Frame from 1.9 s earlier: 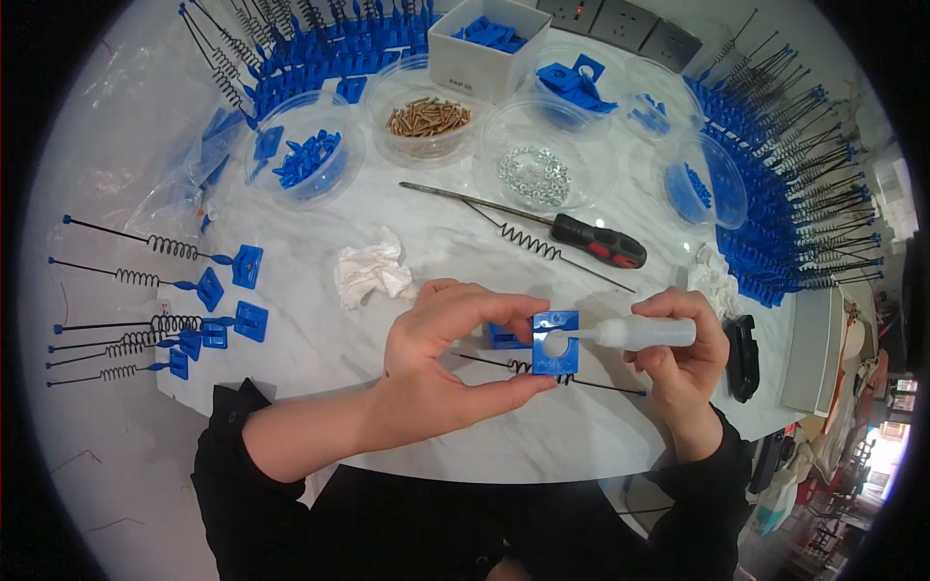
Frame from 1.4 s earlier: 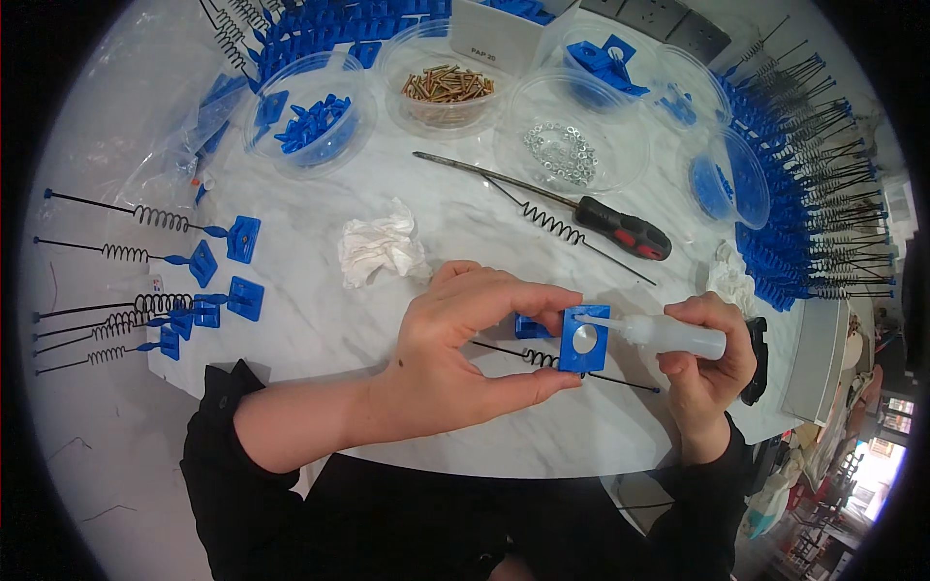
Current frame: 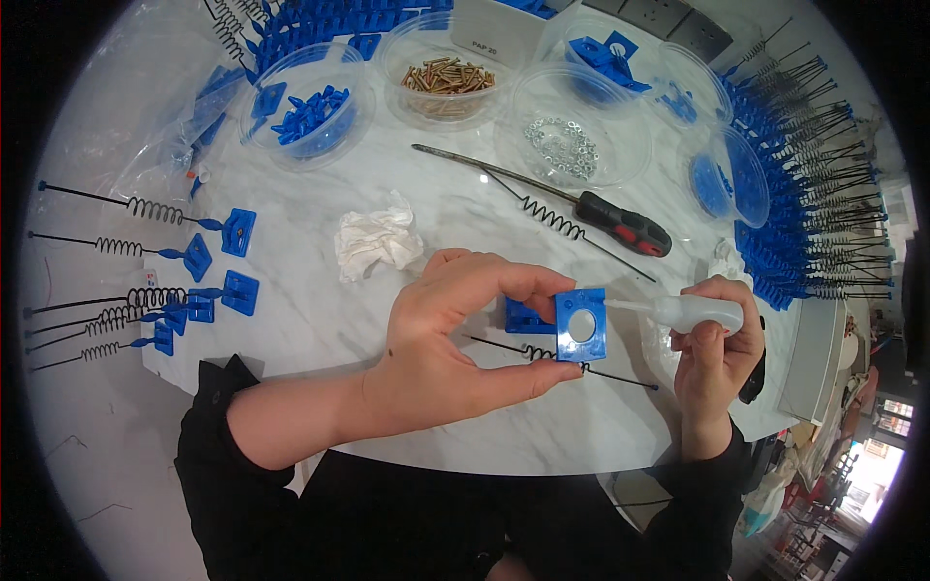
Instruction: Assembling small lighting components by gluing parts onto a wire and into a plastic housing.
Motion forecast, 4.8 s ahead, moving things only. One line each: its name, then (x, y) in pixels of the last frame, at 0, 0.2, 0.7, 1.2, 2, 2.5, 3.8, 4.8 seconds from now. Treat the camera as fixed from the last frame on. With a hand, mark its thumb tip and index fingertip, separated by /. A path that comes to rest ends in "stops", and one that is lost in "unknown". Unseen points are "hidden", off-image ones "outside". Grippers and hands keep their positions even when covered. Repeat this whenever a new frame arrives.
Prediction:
blue plastic plate with round hole: (581, 324) (581, 325) (581, 324) (582, 325) (571, 309) stops
translucent glue bottle: (689, 312) (687, 316) (686, 321) (688, 326) (697, 320) (685, 331) (691, 329) (659, 359)
left hand: (548, 373)/(558, 289) (549, 373)/(558, 290) (549, 373)/(562, 292) (549, 373)/(562, 292) (542, 357)/(547, 274) (540, 353)/(545, 268) (541, 351)/(546, 266) (541, 356)/(551, 272)
right hand: (699, 324)/(690, 294) (686, 326)/(687, 295) (674, 336)/(689, 299) (672, 340)/(690, 303) (711, 332)/(694, 299) (680, 343)/(680, 307) (699, 347)/(686, 309) (626, 384)/(666, 329)

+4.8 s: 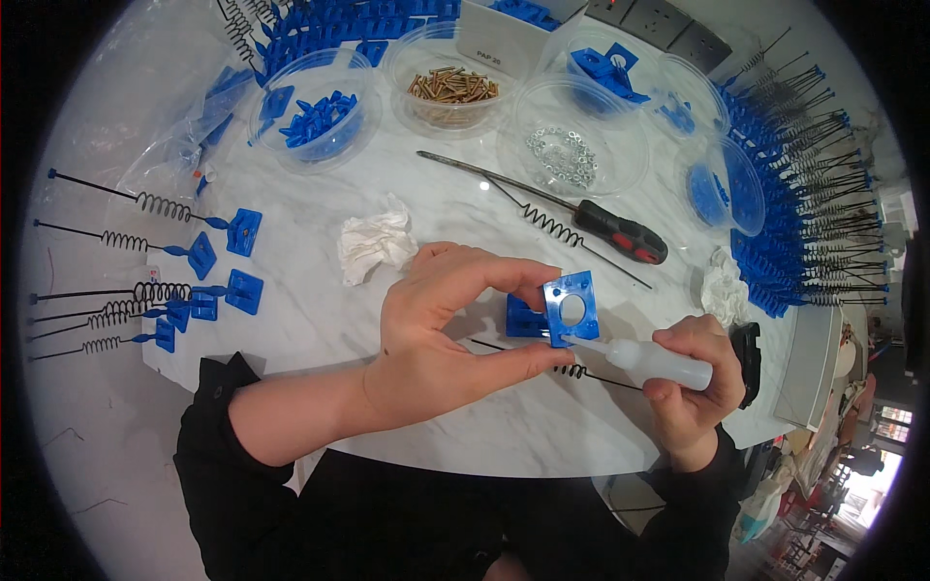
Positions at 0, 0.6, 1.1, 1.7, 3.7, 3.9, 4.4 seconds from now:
blue plastic plate with round hole: (571, 309) (572, 309) (572, 308) (569, 305) (561, 310) (560, 314) (576, 328)
translucent glue bottle: (654, 362) (656, 364) (676, 347) (700, 326) (684, 234) stops
crumpled white tissue: (724, 288) (724, 288) (724, 288) (724, 288) (709, 325) (691, 344) (655, 373)

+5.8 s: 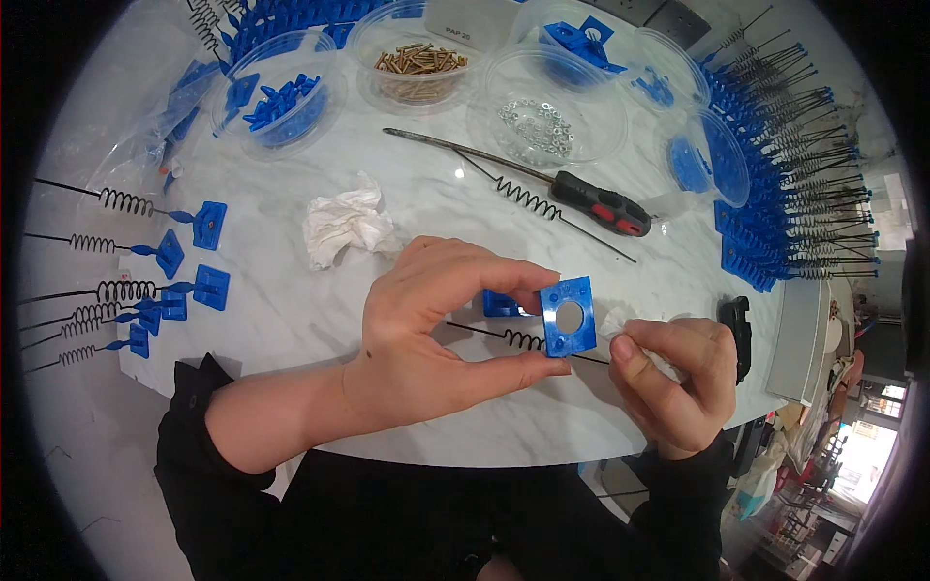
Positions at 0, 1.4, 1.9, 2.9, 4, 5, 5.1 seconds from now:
blue plastic plate with round hole: (568, 317) (557, 311) (562, 318) (570, 317) (559, 311) (570, 348) (572, 349)
crumpled white tissue: (628, 334) (687, 338) (635, 369) (644, 371) (725, 309) (703, 295) (703, 295)
left hand: (544, 361)/(547, 285) (526, 359)/(537, 278) (528, 362)/(541, 284) (546, 361)/(553, 290) (538, 359)/(538, 279) (532, 396)/(557, 304) (532, 398)/(559, 306)
right hand: (610, 359)/(619, 349) (684, 314)/(698, 288) (617, 360)/(627, 333) (609, 348)/(623, 329) (735, 284)/(726, 267) (621, 344)/(545, 313) (623, 348)/(544, 315)

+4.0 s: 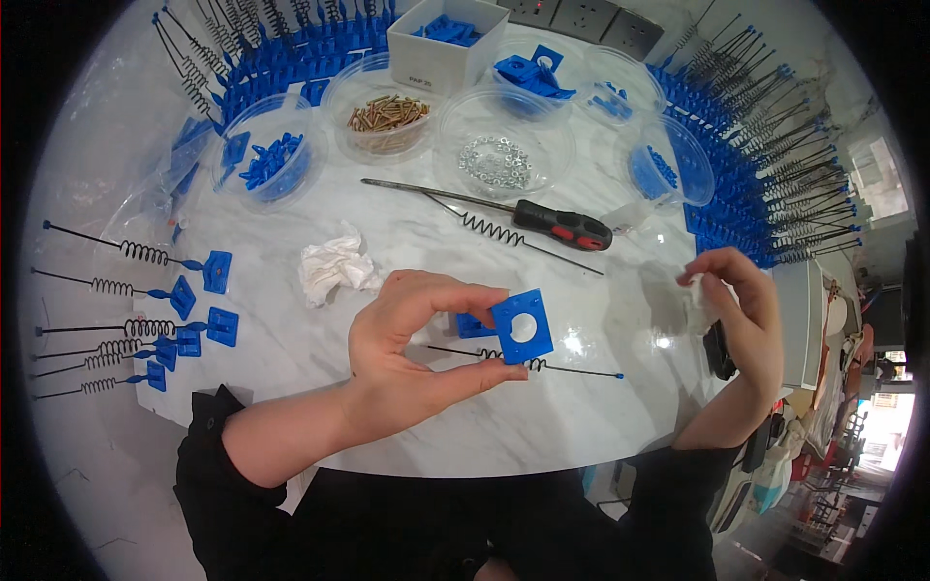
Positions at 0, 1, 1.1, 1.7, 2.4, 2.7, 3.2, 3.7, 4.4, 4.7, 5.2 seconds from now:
blue plastic plate with round hole: (523, 327) (536, 359) (537, 360) (641, 303) (615, 301) (607, 295) (608, 285) (603, 286) (566, 353) (547, 355) (544, 358)
crumpled white tissue: (699, 306) (672, 299) stops
blue slotted plastic housing: (475, 324) (475, 324) (475, 324) (475, 324) (502, 339) (516, 334) (513, 328) (520, 330) (531, 354) (523, 353) (523, 354)
left hand: (511, 372)/(499, 300) (509, 406)/(517, 321) (509, 407)/(519, 322) (485, 344)/(488, 284) (503, 347)/(524, 312) (486, 298)/(525, 301) (485, 287)/(527, 298) (496, 313)/(528, 299) (515, 343)/(552, 319) (515, 346)/(551, 318) (510, 352)/(545, 320)
right hand: (706, 281)/(695, 266) (581, 350)/(511, 330) (583, 354)/(509, 331) (679, 318)/(605, 264) (657, 314)/(579, 266) (643, 302)/(577, 270) (640, 289)/(583, 259) (641, 285)/(585, 265) (570, 381)/(564, 331) (563, 379)/(548, 337) (559, 383)/(543, 344)

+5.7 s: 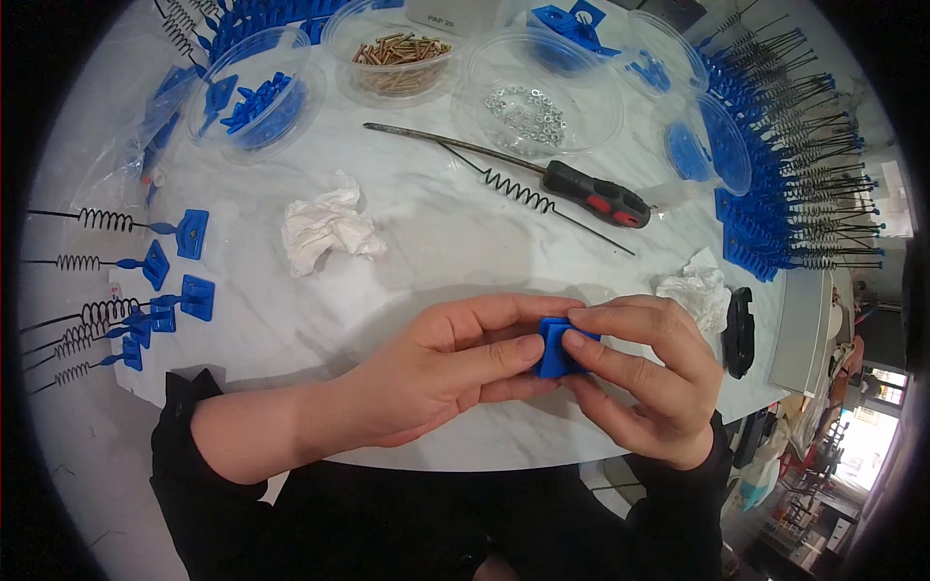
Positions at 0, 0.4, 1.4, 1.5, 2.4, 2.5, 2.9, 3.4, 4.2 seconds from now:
blue plastic plate with round hole: (568, 350) (564, 350) (562, 351) (563, 352) (563, 353) (564, 354) (563, 357) (557, 357) (551, 359)
left hand: (533, 341)/(570, 307) (530, 341)/(567, 307) (527, 346)/(566, 308) (527, 348)/(566, 307) (529, 352)/(568, 310) (529, 354)/(567, 310) (527, 359)/(565, 312) stops

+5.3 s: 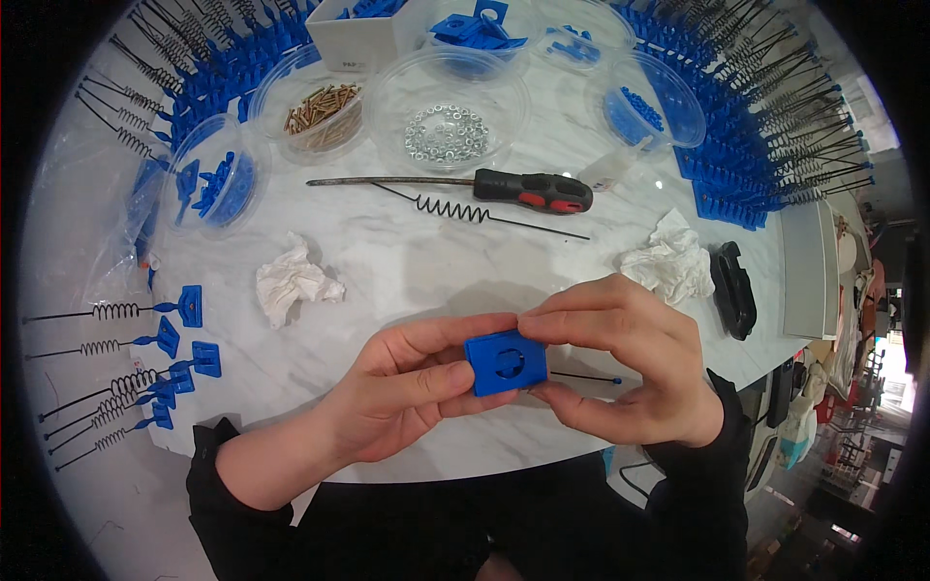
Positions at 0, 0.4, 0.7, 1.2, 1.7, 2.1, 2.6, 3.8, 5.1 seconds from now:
left hand: (466, 367)/(504, 316) (468, 368)/(506, 317) (467, 367)/(506, 315) (468, 382)/(510, 323) (463, 362)/(504, 310) (465, 364)/(506, 314) (460, 353)/(509, 310) (463, 362)/(503, 313) (470, 393)/(511, 343)
right hand: (556, 384)/(533, 326) (555, 382)/(535, 331) (556, 378)/(534, 328) (578, 374)/(557, 311) (572, 363)/(547, 303) (556, 381)/(530, 306) (536, 406)/(501, 376) (582, 330)/(570, 290) (548, 366)/(554, 343)

